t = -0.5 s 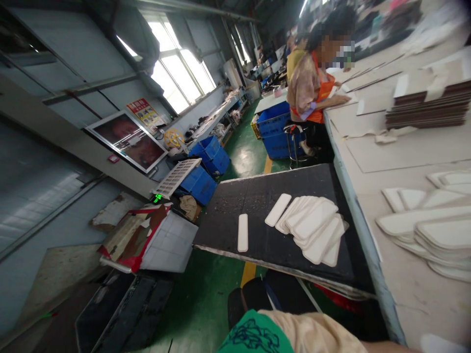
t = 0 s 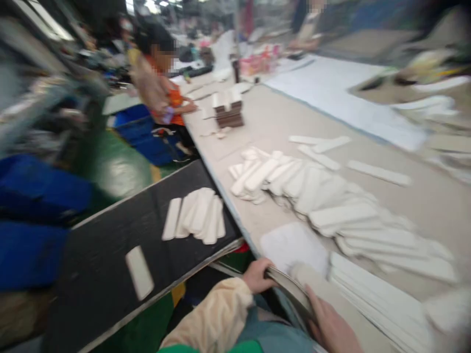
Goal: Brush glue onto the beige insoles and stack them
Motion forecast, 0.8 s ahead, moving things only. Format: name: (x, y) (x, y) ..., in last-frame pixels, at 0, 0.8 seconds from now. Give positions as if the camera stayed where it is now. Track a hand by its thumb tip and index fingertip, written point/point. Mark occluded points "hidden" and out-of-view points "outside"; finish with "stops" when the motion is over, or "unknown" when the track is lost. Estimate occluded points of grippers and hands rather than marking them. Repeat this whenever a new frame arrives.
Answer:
stack of beige insoles: (291, 292) (346, 314)
left hand: (280, 288)/(279, 276) (321, 279)/(313, 273)
right hand: (295, 311)/(284, 287) outside/(382, 322)

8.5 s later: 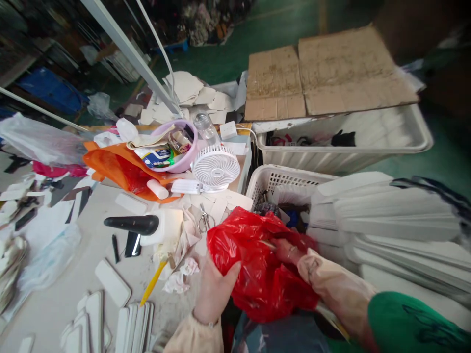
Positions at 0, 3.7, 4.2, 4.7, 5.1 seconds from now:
red plastic bag: (261, 265) hidden (269, 257) stops
single beige insole: hidden hidden (345, 232) (181, 317) outside

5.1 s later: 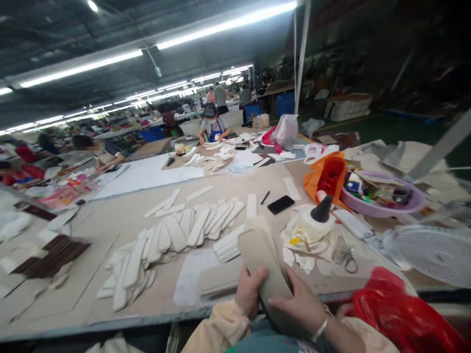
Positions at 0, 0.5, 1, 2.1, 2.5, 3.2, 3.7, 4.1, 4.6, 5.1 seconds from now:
stack of beige insoles: (266, 270) (239, 265) (192, 256) (192, 261) (175, 272) (191, 275) (192, 274) (193, 276) stops
single beige insole: (266, 272) (238, 266) hidden hidden hidden hidden hidden hidden hidden hidden
left hand: (266, 267)/(258, 251) (230, 267)/(230, 244) (180, 265)/(172, 249) (184, 276)/(181, 265) (164, 289)/(163, 280) (165, 298)/(171, 282) (166, 297)/(172, 281) (166, 297)/(172, 281) (166, 301)/(172, 283) (166, 302)/(172, 284)
right hand: (271, 298)/(273, 264) (241, 284)/(243, 254) (221, 260)/(211, 249) (209, 256)/(202, 252) (195, 266)/(186, 262) (202, 259)/(205, 255) (205, 252)/(209, 254) (213, 243)/(212, 243) (209, 241)/(207, 242) (211, 235)/(212, 237)

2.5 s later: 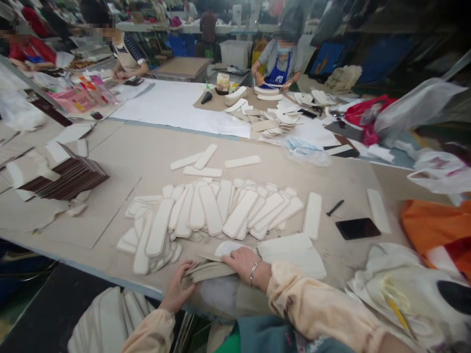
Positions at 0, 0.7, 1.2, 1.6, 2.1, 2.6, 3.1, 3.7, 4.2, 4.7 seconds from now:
stack of beige insoles: (210, 269) (227, 277) (229, 276) (230, 278) stops
single beige insole: hidden hidden hidden hidden hidden hidden hidden (239, 234) (245, 235) (230, 245)
left hand: (194, 283)/(194, 270) (194, 292)/(202, 275) (194, 290)/(203, 274) (195, 289)/(203, 274) (194, 293)/(203, 276) stops
right hand: (238, 274)/(226, 263) (245, 265)/(245, 254) (250, 256)/(250, 257) (259, 245)/(254, 242) (255, 241)/(251, 240) (263, 239)/(260, 239) (250, 255)/(251, 248) (259, 234)/(263, 236) (264, 237)/(265, 233) (255, 253)/(256, 251)

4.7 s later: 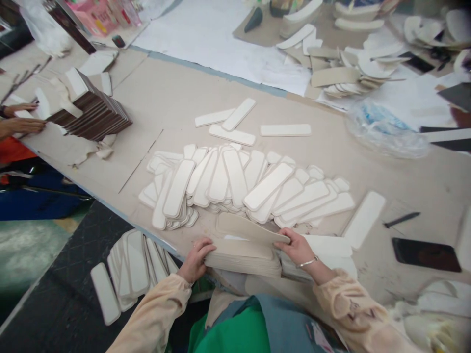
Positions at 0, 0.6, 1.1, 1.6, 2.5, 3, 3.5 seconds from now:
stack of beige insoles: (242, 258) (242, 258) (240, 253) (234, 242) (239, 236) (302, 302) (290, 293)
single beige insole: (253, 232) (241, 244) (239, 244) hidden hidden hidden hidden
single beige insole: (249, 226) (240, 240) hidden hidden hidden hidden hidden
left hand: (205, 260)/(216, 248) (212, 254)/(208, 227) (211, 251)/(216, 237) (216, 244)/(217, 234) (217, 243)/(216, 229) (272, 296)/(267, 270) (266, 283)/(256, 258)
right hand: (277, 243)/(279, 242) (270, 249)/(263, 252) (270, 254)/(259, 241) (258, 270)/(250, 235) (267, 246)/(263, 228) (341, 313)/(342, 286) (325, 312)/(333, 298)

